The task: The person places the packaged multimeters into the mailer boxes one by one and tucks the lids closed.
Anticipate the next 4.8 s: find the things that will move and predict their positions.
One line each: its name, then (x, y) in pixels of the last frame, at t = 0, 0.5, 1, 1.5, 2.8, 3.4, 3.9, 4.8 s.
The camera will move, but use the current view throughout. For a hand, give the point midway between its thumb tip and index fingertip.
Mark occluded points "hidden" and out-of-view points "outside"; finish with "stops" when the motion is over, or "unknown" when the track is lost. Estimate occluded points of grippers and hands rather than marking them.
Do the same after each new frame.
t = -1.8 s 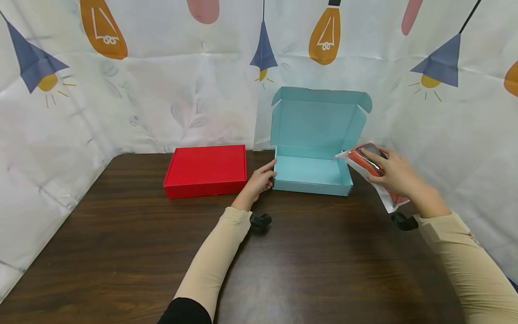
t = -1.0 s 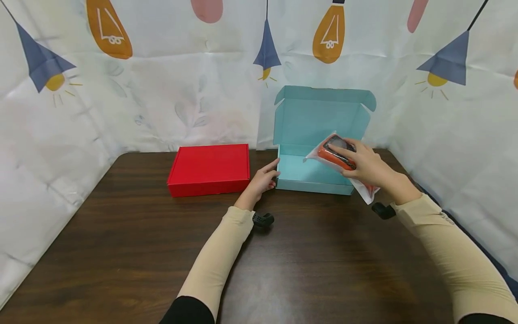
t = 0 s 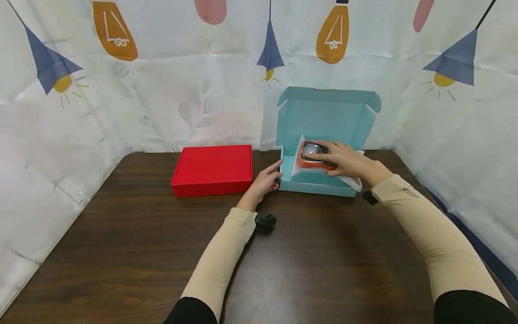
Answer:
bagged orange multimeter: (326, 162) (321, 163) (313, 164) (313, 166) stops
left hand: (275, 167) (274, 167) (275, 167) (274, 167) (272, 157) (269, 134) (271, 131) (268, 142)
right hand: (310, 165) (306, 168) (299, 171) (298, 172) (314, 162) (366, 134) (363, 133) (352, 148)

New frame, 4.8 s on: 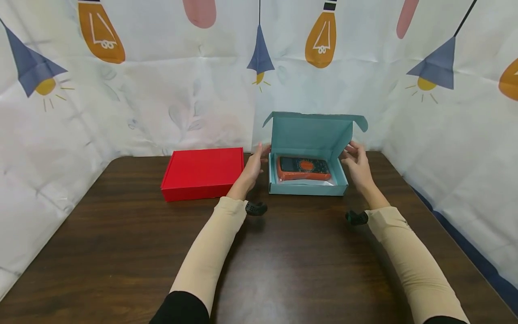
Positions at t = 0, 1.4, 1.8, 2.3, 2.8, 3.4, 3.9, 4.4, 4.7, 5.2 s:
left hand: (260, 144) (256, 146) (265, 141) (266, 154) (269, 166) (274, 174) (278, 177) unknown
right hand: (341, 149) (348, 160) (349, 142) (342, 159) (340, 169) (333, 177) (331, 182) (340, 184) stops

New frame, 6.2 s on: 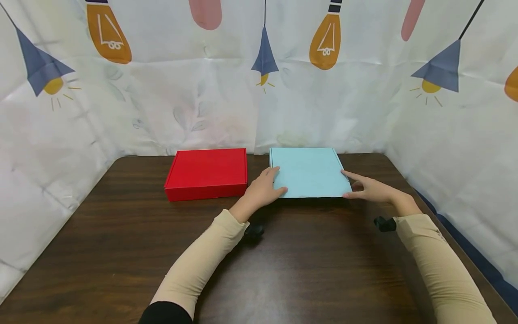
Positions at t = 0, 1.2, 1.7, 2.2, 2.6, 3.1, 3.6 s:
right hand: (338, 183) (338, 182) (334, 182) (329, 182) (323, 183) (320, 180) (320, 178)

